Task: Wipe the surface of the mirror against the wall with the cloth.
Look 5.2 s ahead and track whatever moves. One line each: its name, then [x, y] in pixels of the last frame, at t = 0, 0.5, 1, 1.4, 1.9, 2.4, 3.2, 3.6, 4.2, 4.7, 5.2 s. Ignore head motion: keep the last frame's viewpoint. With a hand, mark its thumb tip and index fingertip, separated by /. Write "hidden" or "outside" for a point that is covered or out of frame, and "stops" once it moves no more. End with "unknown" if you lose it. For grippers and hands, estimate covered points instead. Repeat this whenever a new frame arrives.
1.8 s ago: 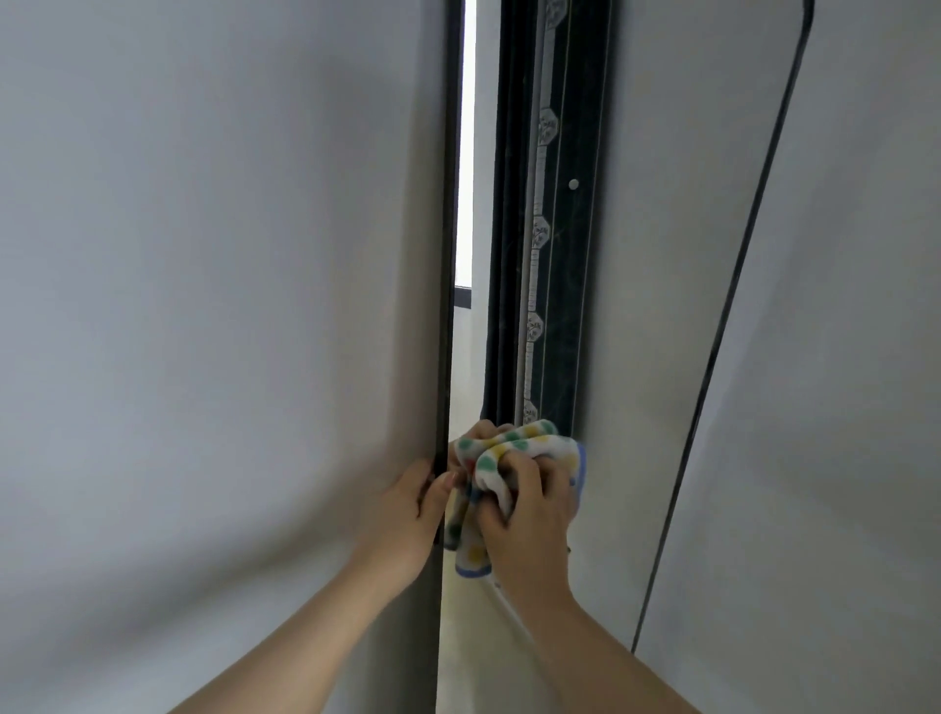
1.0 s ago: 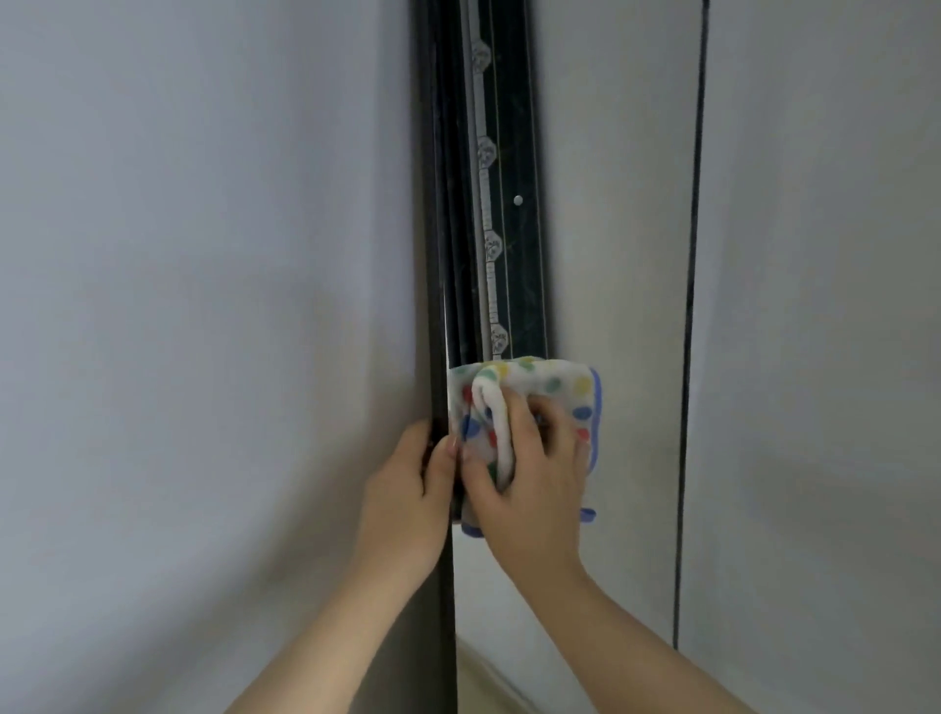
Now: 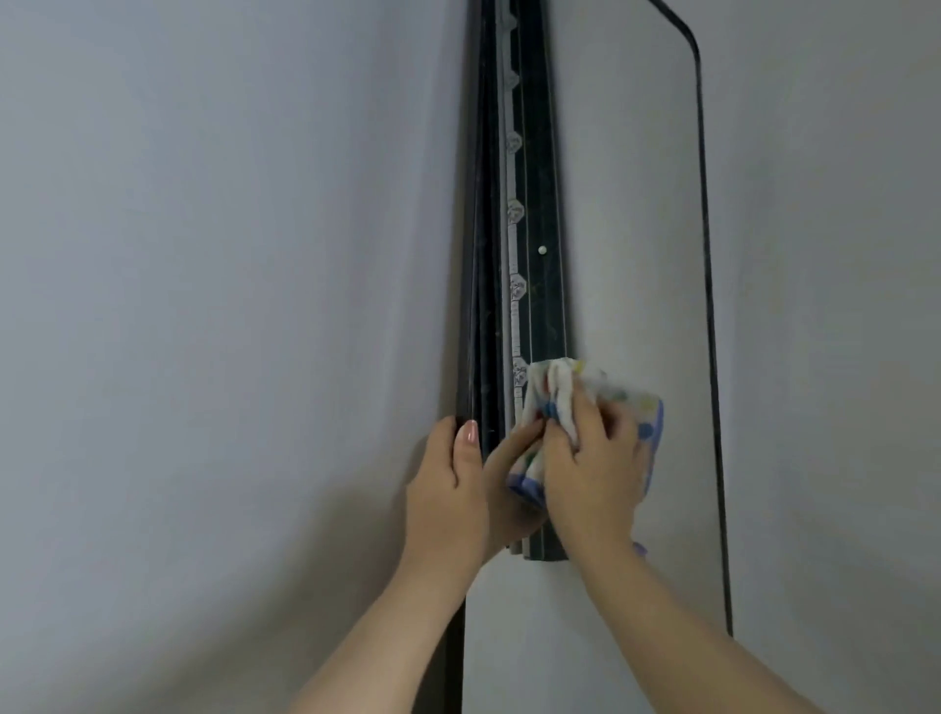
white polka-dot cloth with blue trim: [598, 427] [563, 447] [595, 438] [664, 451] [699, 447] [616, 455] [557, 441] [547, 471] [562, 445] [526, 397] [537, 470]
left hand: [467, 417]/[490, 442] [468, 412]/[488, 441] [471, 419]/[481, 448] [466, 422]/[480, 465] [470, 422]/[480, 468] [465, 423]/[481, 465] [465, 426]/[489, 450] [465, 445]/[495, 451] [462, 455]/[519, 475] [403, 445]/[473, 473] [407, 458]/[467, 483]
right hand: [558, 412]/[568, 380] [529, 442]/[526, 408] [551, 432]/[554, 398] [624, 420]/[642, 403] [658, 433]/[675, 410] [576, 452]/[580, 409] [511, 477]/[507, 422] [506, 499]/[501, 447] [524, 468]/[512, 404] [492, 435]/[447, 379] [510, 495]/[482, 423]

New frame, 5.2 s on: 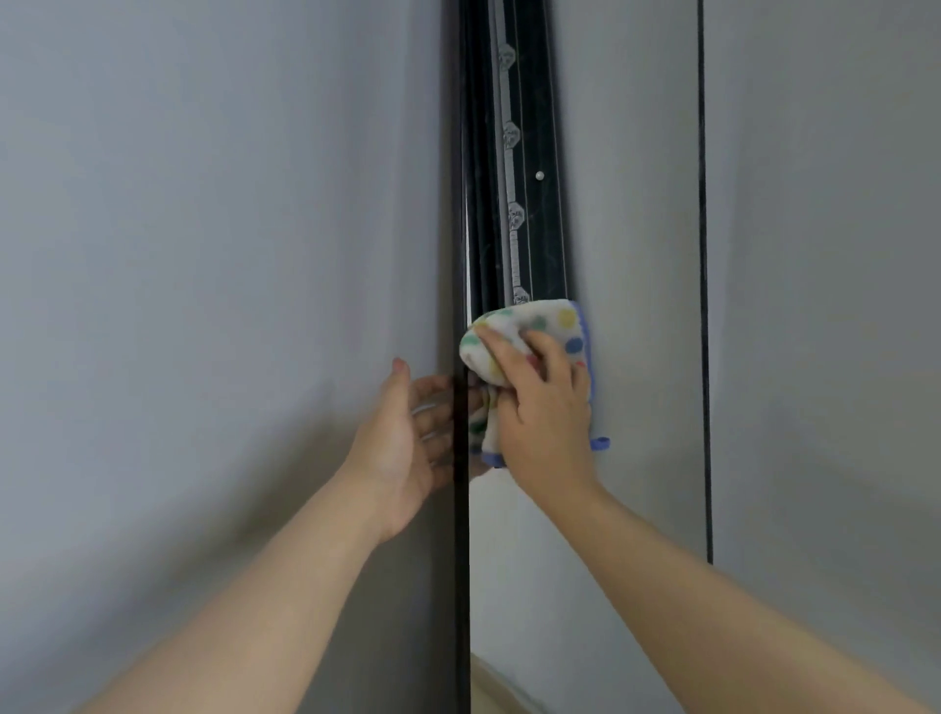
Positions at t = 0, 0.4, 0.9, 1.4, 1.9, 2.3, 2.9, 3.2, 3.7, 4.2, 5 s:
white polka-dot cloth with blue trim: [529, 361] [593, 407] [541, 400] [625, 430] [604, 433] [623, 435] [637, 440] [658, 429] [699, 464] [634, 456] [531, 482]
left hand: [412, 357]/[467, 379] [467, 380]/[465, 360] [465, 386]/[467, 372] [461, 388]/[455, 364] [467, 389]/[454, 358] [462, 390]/[447, 365] [457, 389]/[440, 361] [459, 392]/[441, 361] [459, 391]/[440, 362] [460, 390]/[441, 361] [469, 408]/[472, 391]
right hand: [505, 381]/[479, 324] [546, 403]/[550, 363] [498, 445]/[483, 405] [591, 410]/[592, 387] [574, 421]/[570, 393] [595, 407]/[592, 389] [612, 428]/[604, 405] [634, 405]/[634, 381] [661, 428]/[663, 422] [602, 428]/[612, 408] [495, 507]/[484, 474]

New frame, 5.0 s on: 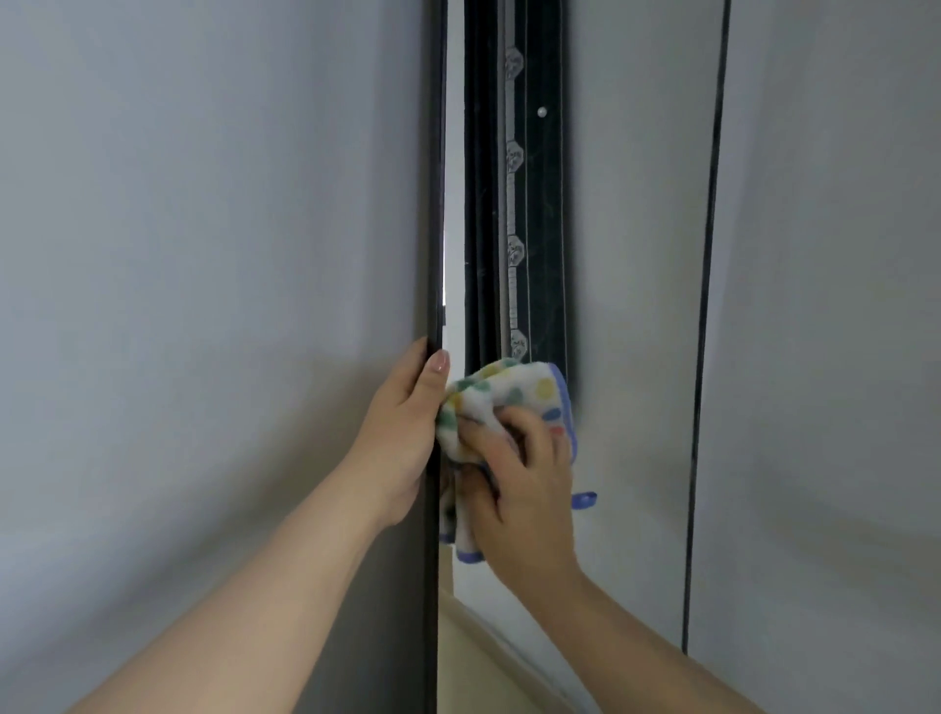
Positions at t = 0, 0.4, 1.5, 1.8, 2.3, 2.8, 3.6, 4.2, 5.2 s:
white polka-dot cloth with blue trim: [512, 430] [521, 439] [584, 451] [564, 448] [532, 451] [555, 427] [598, 444] [653, 495] [642, 458]
left hand: [446, 348]/[451, 332] [437, 358]/[438, 336] [448, 392]/[434, 433] [449, 392]/[434, 428] [448, 390]/[436, 434] [442, 391]/[429, 430] [435, 390]/[426, 425] stops
right hand: [471, 455]/[460, 420] [471, 477]/[471, 437] [542, 433]/[561, 400] [524, 446]/[537, 402] [485, 463]/[489, 419] [523, 446]/[525, 399] [564, 439]/[581, 399] [642, 435]/[651, 439] [616, 431]/[624, 415]

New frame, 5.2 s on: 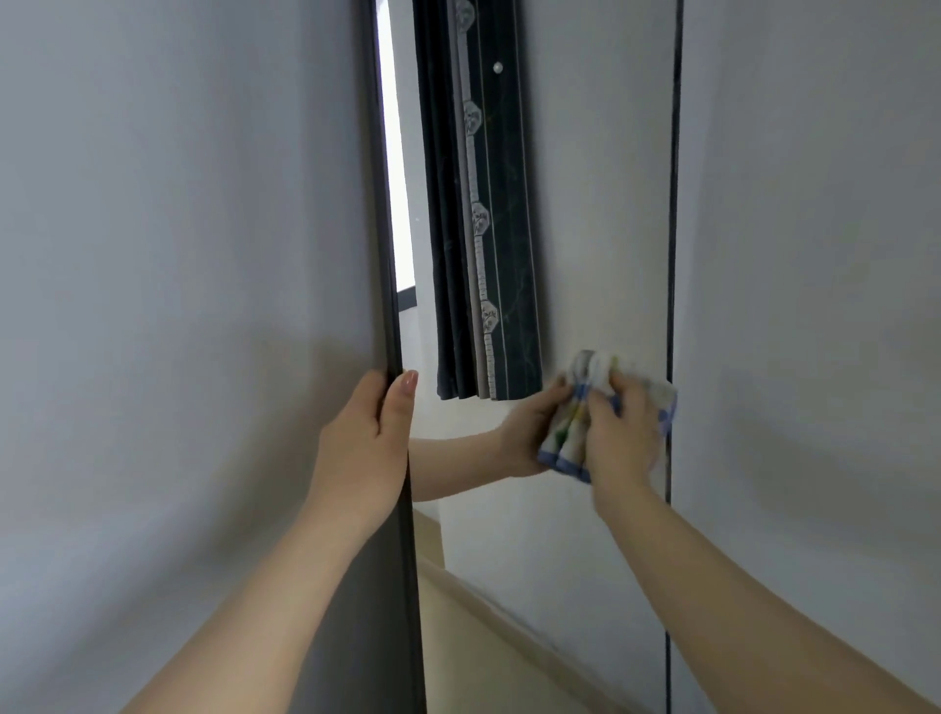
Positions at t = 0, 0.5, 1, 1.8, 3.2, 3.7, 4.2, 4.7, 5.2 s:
white polka-dot cloth with blue trim: [620, 415] [488, 382] [511, 392] [506, 421] [498, 470] [564, 437] [589, 465] [645, 401] [670, 432]
left hand: [397, 364]/[394, 402] [396, 368]/[408, 404] [409, 390]/[414, 408] [409, 417]/[420, 413] [407, 422]/[412, 441] [409, 424]/[422, 434] [418, 429]/[433, 452] [406, 429]/[419, 446] [401, 430]/[412, 443]
right hand: [593, 391]/[600, 374] [449, 389]/[444, 344] [480, 403]/[470, 366] [486, 429]/[462, 392] [461, 521]/[444, 474] [540, 449]/[529, 406] [586, 420]/[586, 415] [637, 352]/[632, 354] [638, 406]/[644, 397]

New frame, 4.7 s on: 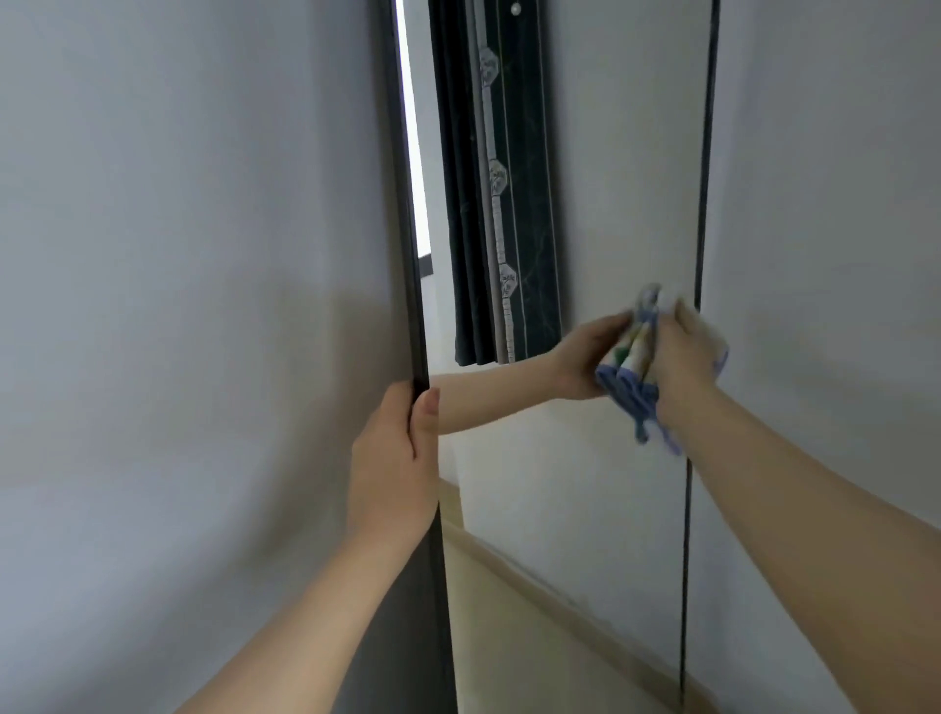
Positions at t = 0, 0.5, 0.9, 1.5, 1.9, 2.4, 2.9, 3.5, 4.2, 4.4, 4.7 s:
white polka-dot cloth with blue trim: [665, 361] [690, 392] [672, 407] [619, 397] [548, 381] [532, 425] [528, 385] [519, 433] [519, 405] [518, 408] [525, 385]
left hand: [423, 383]/[437, 401] [418, 384]/[430, 398] [414, 384]/[424, 397] [422, 387]/[434, 413] [425, 386]/[435, 421] [419, 384]/[427, 409] [423, 386]/[438, 416] [423, 386]/[437, 404] [424, 389]/[441, 419] stops
right hand: [659, 310]/[653, 313] [658, 365]/[663, 357] [626, 393]/[630, 373] [585, 379]/[603, 350] [504, 405]/[505, 361] [510, 445]/[493, 404] [493, 410]/[484, 355] [485, 478]/[464, 421] [475, 461]/[472, 397] [455, 476]/[453, 419] [465, 439]/[458, 409]

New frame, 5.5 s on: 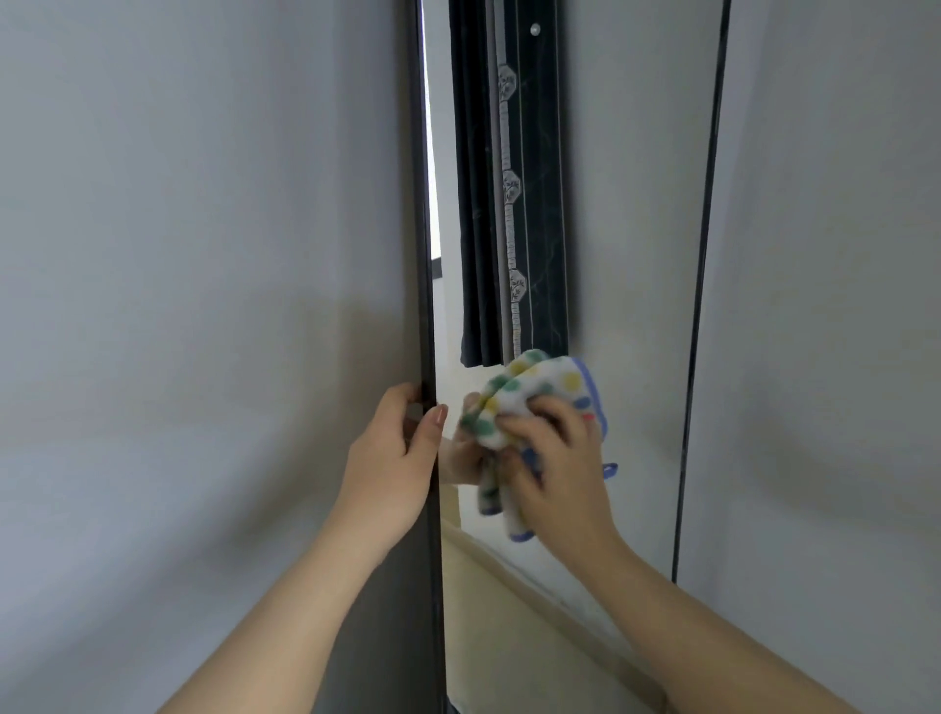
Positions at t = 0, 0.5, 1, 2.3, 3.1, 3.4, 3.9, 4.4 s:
white polka-dot cloth with blue trim: [544, 420] [603, 438] [557, 430] [646, 486] [671, 435] [650, 428] [515, 417] [546, 429]
left hand: [437, 399]/[435, 385] [431, 401]/[435, 391] [436, 404]/[441, 406] [430, 400]/[437, 397] [431, 401]/[439, 412] [432, 403]/[440, 400] [428, 404]/[437, 409] [434, 402]/[439, 413]
right hand: [509, 442]/[500, 416] [577, 405]/[583, 404] [514, 447]/[511, 418] [631, 440]/[628, 455] [668, 399]/[655, 404] [634, 399]/[627, 390] [463, 451]/[466, 404] [515, 453]/[511, 411]

